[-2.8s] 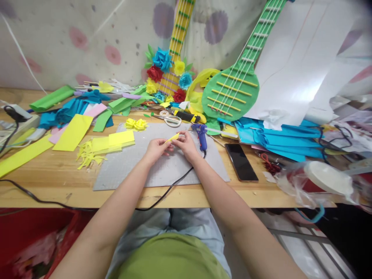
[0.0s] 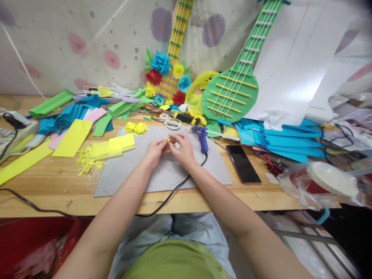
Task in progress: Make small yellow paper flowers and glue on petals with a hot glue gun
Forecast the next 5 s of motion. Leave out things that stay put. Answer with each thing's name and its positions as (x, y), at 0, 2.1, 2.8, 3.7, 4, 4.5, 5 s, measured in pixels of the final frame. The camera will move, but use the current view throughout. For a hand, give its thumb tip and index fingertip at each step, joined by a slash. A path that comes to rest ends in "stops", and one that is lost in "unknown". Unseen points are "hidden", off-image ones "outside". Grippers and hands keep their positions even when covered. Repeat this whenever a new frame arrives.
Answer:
small yellow paper piece: hidden hidden (124, 141) (119, 135) (153, 130) (171, 146) (171, 146)
right hand: (171, 144)/(168, 136) (179, 145)/(175, 143) (180, 145)/(176, 143) (180, 145)/(176, 143) (180, 146)/(177, 135) (182, 148)/(175, 142) (179, 148)/(178, 142)

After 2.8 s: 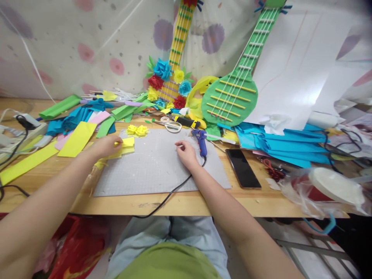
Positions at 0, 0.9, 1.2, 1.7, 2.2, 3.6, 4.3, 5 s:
small yellow paper piece: (126, 143) (120, 137) (153, 133) (170, 148) stops
left hand: (119, 146)/(122, 144) (122, 133)/(117, 138) (152, 137)/(150, 140) (167, 154)/(167, 147) (165, 153)/(163, 145) (161, 148)/(158, 142) (161, 147)/(163, 147) (167, 149)/(163, 147)
right hand: (179, 148)/(175, 146) (179, 148)/(175, 145) (179, 149)/(176, 138) (181, 151)/(175, 145) (178, 151)/(177, 145) (178, 146)/(180, 141) stops

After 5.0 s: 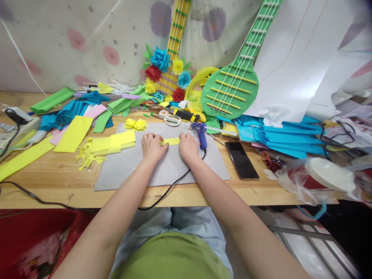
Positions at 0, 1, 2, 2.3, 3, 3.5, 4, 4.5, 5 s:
right hand: (181, 140)/(180, 138) (176, 144)/(175, 133) (175, 142)/(171, 135) (174, 142)/(171, 142) (177, 143)/(172, 144) (170, 147)/(167, 147) (171, 144)/(170, 141) stops

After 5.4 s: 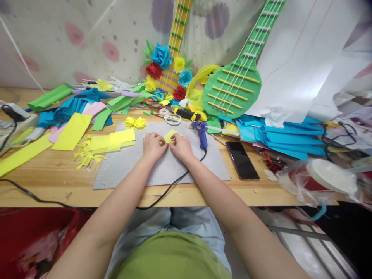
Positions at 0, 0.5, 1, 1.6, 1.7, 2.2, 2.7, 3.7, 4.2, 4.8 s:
left hand: (167, 143)/(165, 144) (166, 144)/(166, 144) (167, 144)/(167, 143) (157, 144)/(163, 136) (160, 144)/(165, 138) (166, 147)/(168, 147) (168, 145)/(169, 139) (167, 143)/(168, 136) stops
right hand: (171, 143)/(171, 139) (177, 142)/(174, 136) (175, 143)/(175, 136) (181, 141)/(177, 134) (181, 141)/(177, 133) (177, 143)/(172, 138) stops

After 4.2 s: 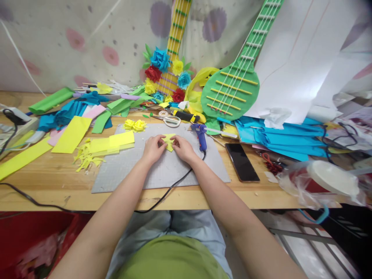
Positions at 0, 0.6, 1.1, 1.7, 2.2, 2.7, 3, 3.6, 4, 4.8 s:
left hand: (166, 144)/(166, 138) (168, 146)/(169, 139) (168, 148)/(168, 146) (169, 149)/(167, 148) (167, 148)/(167, 144) (166, 149)/(170, 144) (167, 150)/(169, 142) (168, 148)/(168, 139) stops

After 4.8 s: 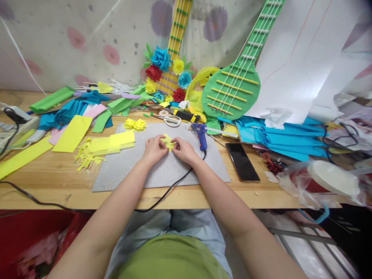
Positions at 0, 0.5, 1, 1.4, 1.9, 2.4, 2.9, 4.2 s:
left hand: (167, 149)/(166, 139) (167, 149)/(169, 149) (167, 149)/(167, 148) (167, 149)/(167, 148) (166, 148)/(166, 145) (161, 141)/(162, 138) (167, 148)/(168, 147) (170, 148)/(170, 146)

